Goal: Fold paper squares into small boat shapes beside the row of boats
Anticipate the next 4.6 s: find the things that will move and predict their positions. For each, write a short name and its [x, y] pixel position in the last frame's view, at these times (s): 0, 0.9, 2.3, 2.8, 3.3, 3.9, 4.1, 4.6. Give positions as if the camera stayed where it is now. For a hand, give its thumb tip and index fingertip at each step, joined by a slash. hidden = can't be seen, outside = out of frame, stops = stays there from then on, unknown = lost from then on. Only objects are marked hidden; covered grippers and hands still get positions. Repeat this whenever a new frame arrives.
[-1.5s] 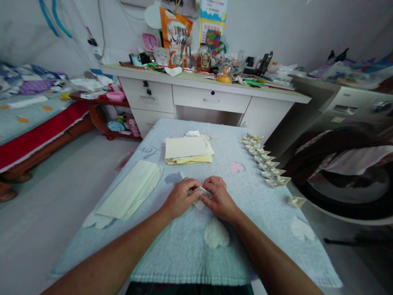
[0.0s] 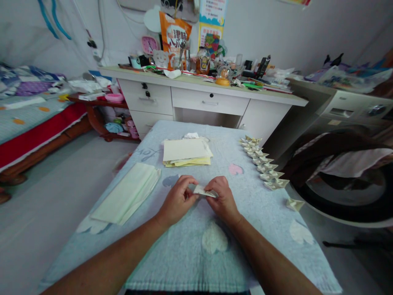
small folded cream paper: [204, 193] [201, 196] [200, 192] [200, 192] [201, 192] [201, 192] [200, 192] [197, 193]
left hand: [197, 195]/[199, 186] [197, 204]/[199, 200] [194, 193]/[190, 198] [194, 193]/[190, 198] [195, 194]/[201, 189] [195, 195]/[203, 190] [196, 194]/[203, 189] [189, 196]/[197, 181]
right hand: [206, 193]/[204, 192] [209, 200]/[205, 200] [207, 191]/[209, 194] [207, 191]/[210, 194] [207, 191]/[210, 194] [210, 190]/[212, 189] [201, 192]/[207, 184] [200, 193]/[205, 178]

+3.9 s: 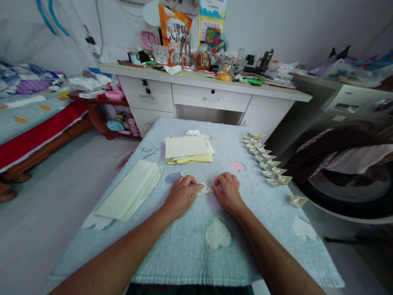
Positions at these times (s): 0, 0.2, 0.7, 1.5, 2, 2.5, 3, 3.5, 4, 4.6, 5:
left hand: [197, 192]/[206, 187] [198, 191]/[206, 186] [192, 193]/[199, 178] [200, 197]/[204, 196] [199, 197]/[203, 196] [197, 196]/[202, 192] [201, 195]/[205, 189] [197, 190]/[198, 180] [201, 191]/[201, 180] [202, 187]/[201, 179] [200, 183]/[202, 178]
right hand: [212, 187]/[214, 186] [204, 189]/[209, 181] [202, 190]/[207, 176] [208, 190]/[214, 172] [218, 188]/[221, 170] [205, 195]/[202, 186] [203, 193]/[204, 187] [206, 192]/[208, 179] [204, 190]/[207, 191] [211, 189]/[207, 183] [214, 187]/[207, 185]

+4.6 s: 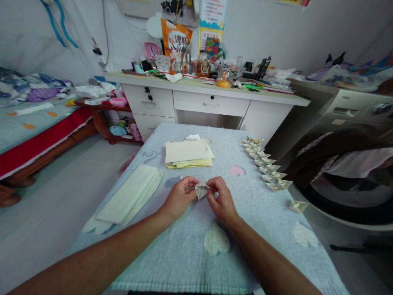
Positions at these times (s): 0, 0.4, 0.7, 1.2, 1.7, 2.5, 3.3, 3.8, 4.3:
left hand: [201, 192]/[200, 184] [199, 188]/[201, 183] [205, 182]/[203, 182] [207, 186]/[204, 182] [209, 192]/[207, 193] [213, 196]/[207, 202] [211, 195]/[205, 201] [207, 190]/[205, 193] [206, 188]/[204, 188]

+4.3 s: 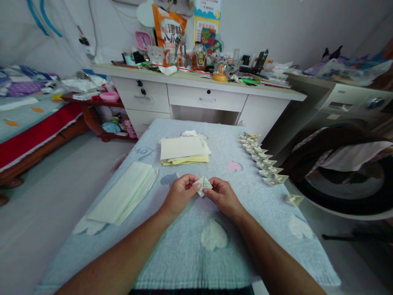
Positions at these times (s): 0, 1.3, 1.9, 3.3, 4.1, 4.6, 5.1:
left hand: [202, 185]/[200, 184] [200, 197]/[203, 197] [198, 194]/[200, 197] [198, 190]/[196, 194] [196, 188]/[195, 192] [198, 193]/[195, 192] [195, 191]/[195, 192]
right hand: [203, 190]/[205, 190] [208, 199]/[204, 194] [210, 194]/[205, 194] [207, 188]/[209, 190] stops

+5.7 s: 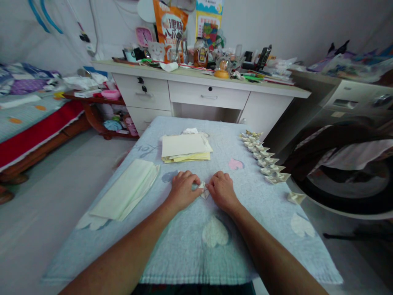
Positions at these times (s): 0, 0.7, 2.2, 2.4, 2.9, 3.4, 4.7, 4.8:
left hand: [201, 189]/[198, 186] [202, 191]/[200, 192] [201, 186]/[197, 189] [200, 186]/[198, 186] [200, 186]/[207, 185] [199, 188]/[207, 185] [199, 190]/[198, 187] [198, 191]/[197, 190]

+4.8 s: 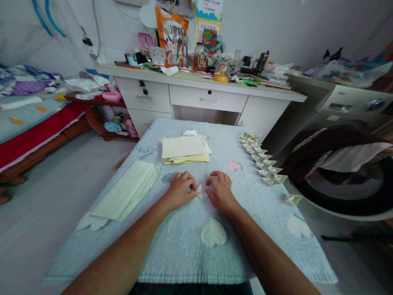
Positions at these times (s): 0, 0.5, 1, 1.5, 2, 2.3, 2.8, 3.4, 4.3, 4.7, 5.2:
small folded cream paper: [201, 192] [202, 192] [201, 192] [202, 192] [203, 184] [204, 183] [206, 184] [205, 189] stops
left hand: [197, 192]/[196, 191] [194, 190]/[194, 192] [198, 190]/[195, 190] [198, 190]/[197, 186] [201, 185]/[199, 183] [205, 185]/[203, 183] [203, 185]/[202, 183] [201, 190]/[202, 191] [202, 193]/[202, 196] [202, 189]/[199, 193] [202, 190]/[198, 193]
right hand: [208, 190]/[207, 184] [207, 188]/[207, 186] [202, 189]/[207, 185] [205, 191]/[207, 186] [204, 187]/[206, 182] [204, 184]/[206, 185] [203, 187]/[205, 189] [212, 189]/[206, 188] [209, 192]/[208, 193] [208, 189]/[209, 190] [209, 189]/[210, 190]

